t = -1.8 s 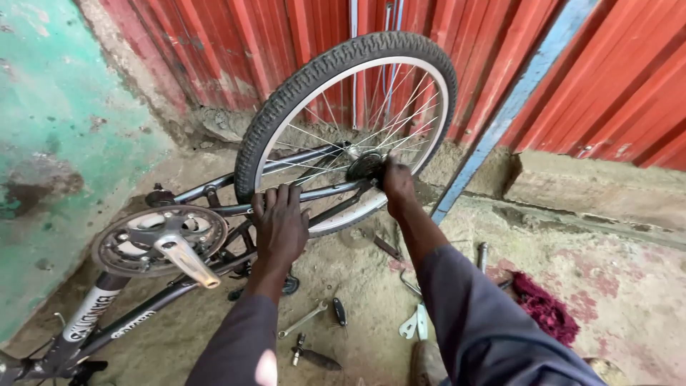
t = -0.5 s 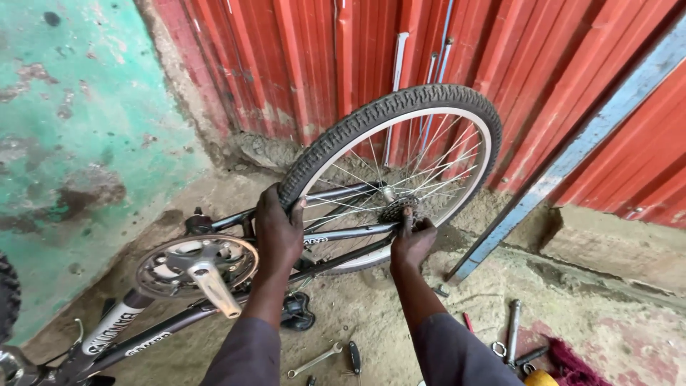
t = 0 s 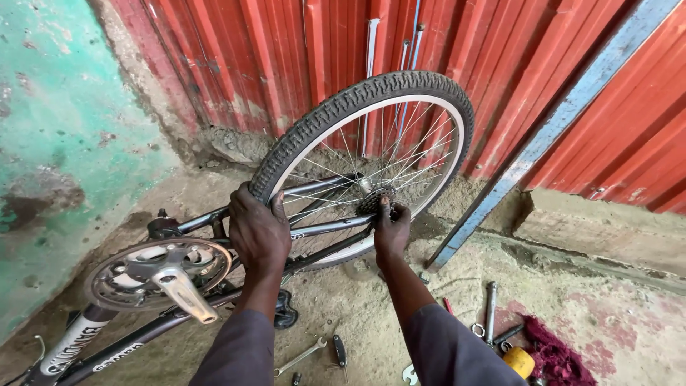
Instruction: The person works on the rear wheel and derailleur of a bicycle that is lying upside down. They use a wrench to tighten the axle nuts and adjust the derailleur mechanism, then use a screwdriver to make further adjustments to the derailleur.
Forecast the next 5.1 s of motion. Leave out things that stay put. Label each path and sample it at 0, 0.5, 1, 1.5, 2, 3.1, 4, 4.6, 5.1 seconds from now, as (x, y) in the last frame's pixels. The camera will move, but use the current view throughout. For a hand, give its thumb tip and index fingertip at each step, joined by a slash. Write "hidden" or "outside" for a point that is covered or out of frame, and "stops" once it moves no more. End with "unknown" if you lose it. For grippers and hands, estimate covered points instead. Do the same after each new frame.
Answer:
left hand: (279, 193)/(249, 189) (277, 196)/(246, 191) (274, 196)/(241, 190) (276, 194)/(243, 186) (274, 196)/(241, 189) (266, 197)/(235, 187) stops
right hand: (386, 199)/(394, 208) (417, 196)/(413, 202) (410, 205)/(406, 204) (355, 220)/(393, 234) (425, 209)/(399, 190) (386, 227)/(389, 213) (403, 203)/(392, 190) (364, 199)/(389, 204) (361, 198)/(383, 205)

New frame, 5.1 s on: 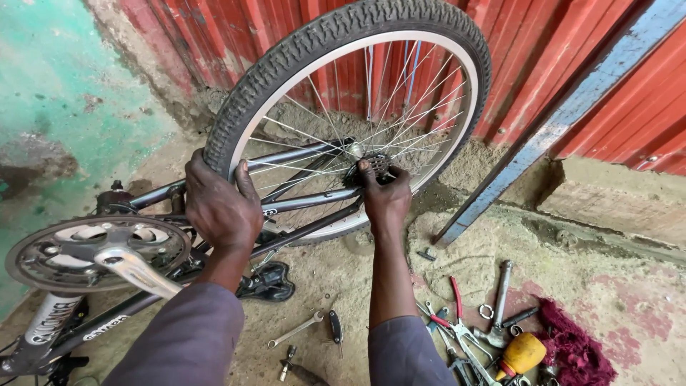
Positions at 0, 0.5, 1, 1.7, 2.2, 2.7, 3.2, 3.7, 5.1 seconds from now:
bicycle rear wheel with sprockets: (349, 127) (351, 129) (351, 129) (350, 127) (347, 126) (351, 126) (349, 132) (353, 133) (365, 107)
left hand: (241, 164)/(202, 153) (243, 164)/(204, 154) (244, 165)/(205, 154) (243, 164)/(205, 153) (242, 161)/(202, 151) (242, 160)/(203, 150) (240, 160)/(203, 151) (245, 161)/(208, 150) (288, 156)/(236, 122)
right hand: (361, 162)/(389, 171) (367, 169)/(401, 167) (395, 190)/(405, 179) (388, 204)/(388, 176) (390, 198)/(396, 179) (359, 162)/(392, 164) (369, 169)/(390, 157) (382, 170)/(398, 167) (321, 286)/(325, 279)

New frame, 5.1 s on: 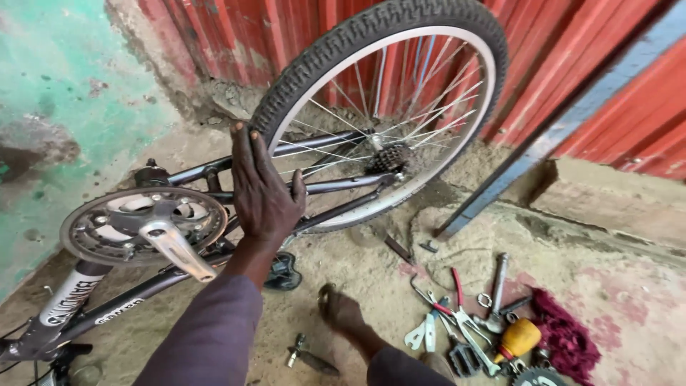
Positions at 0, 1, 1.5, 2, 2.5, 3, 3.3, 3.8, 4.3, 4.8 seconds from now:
silver combination wrench: hidden (399, 211) (455, 208) (402, 203) (399, 202) (411, 198) (405, 203) (400, 201) (424, 202) (438, 181)
bicycle rear wheel with sprockets: (375, 120) (359, 140) stops
left hand: (299, 167)/(253, 132) (354, 216)/(336, 219) (355, 211)/(334, 217) (351, 209)/(331, 213) (347, 211)/(330, 212) (345, 211)/(328, 213) (348, 211)/(331, 210) (347, 210)/(330, 213) (349, 216)/(332, 220) (346, 212)/(334, 203)
right hand: (321, 300)/(324, 293) (402, 215)/(388, 238) (481, 205)/(446, 210) (396, 211)/(395, 201) (391, 216)/(393, 207) (406, 208)/(408, 194) (402, 216)/(404, 203) (397, 213)/(395, 200) (418, 206)/(416, 201) (469, 180)/(434, 191)

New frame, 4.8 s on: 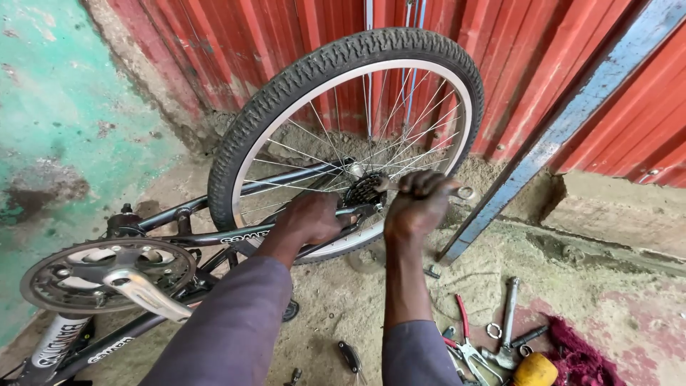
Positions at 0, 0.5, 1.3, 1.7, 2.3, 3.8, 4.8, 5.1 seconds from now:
silver combination wrench: (426, 189) (379, 156) (402, 162) (410, 137) (396, 222) (374, 223) (377, 224) (378, 228)
left hand: (342, 218)/(331, 209) (344, 217)/(333, 212) (340, 222)/(325, 223) (342, 221)/(327, 224) (345, 215)/(330, 219) (348, 218)/(329, 224) stops
right hand: (464, 182)/(429, 194) (367, 162)/(365, 158) (406, 170)/(409, 172) (400, 144)/(384, 150) (383, 214)/(386, 215) (377, 213)/(363, 220) (382, 217)/(362, 223) (381, 217)/(363, 224)

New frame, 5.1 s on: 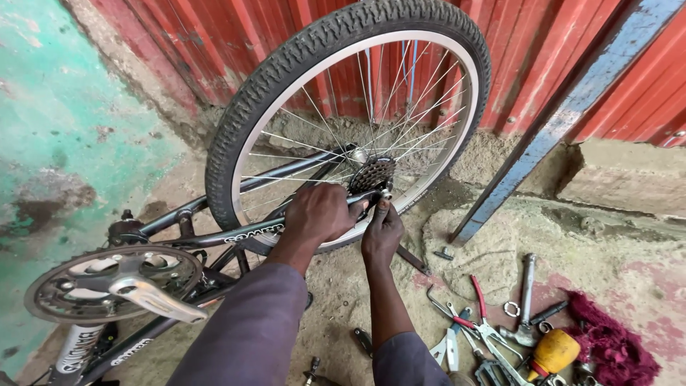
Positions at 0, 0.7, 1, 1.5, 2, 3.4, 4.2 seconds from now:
right hand: (387, 199)/(369, 206) (385, 200)/(366, 221) (387, 199)/(371, 208) (390, 204)/(374, 211) (401, 210)/(380, 228) (386, 202)/(360, 228) (389, 200)/(365, 224)

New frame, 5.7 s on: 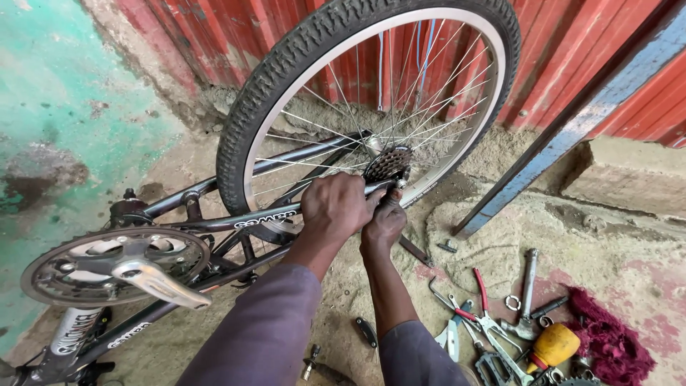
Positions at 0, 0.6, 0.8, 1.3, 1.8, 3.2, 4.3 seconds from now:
silver combination wrench: (394, 198) (393, 199) (400, 210) (394, 199) (398, 200) (397, 202) (304, 207)
small metal axle nut: (401, 183) (398, 185) (397, 184) (398, 183) (396, 184) (398, 186) (394, 199)
left hand: (371, 197)/(352, 198) (375, 195)/(351, 198) (373, 196)/(350, 198) (373, 195)/(348, 197) (371, 198)/(348, 199) (374, 197)/(351, 199) (206, 272)/(214, 261)
right hand: (398, 196)/(372, 217) (398, 194)/(373, 217) (413, 206)/(385, 222) (397, 196)/(381, 224) (398, 192)/(392, 223) (398, 190)/(386, 216) (296, 219)/(307, 221)

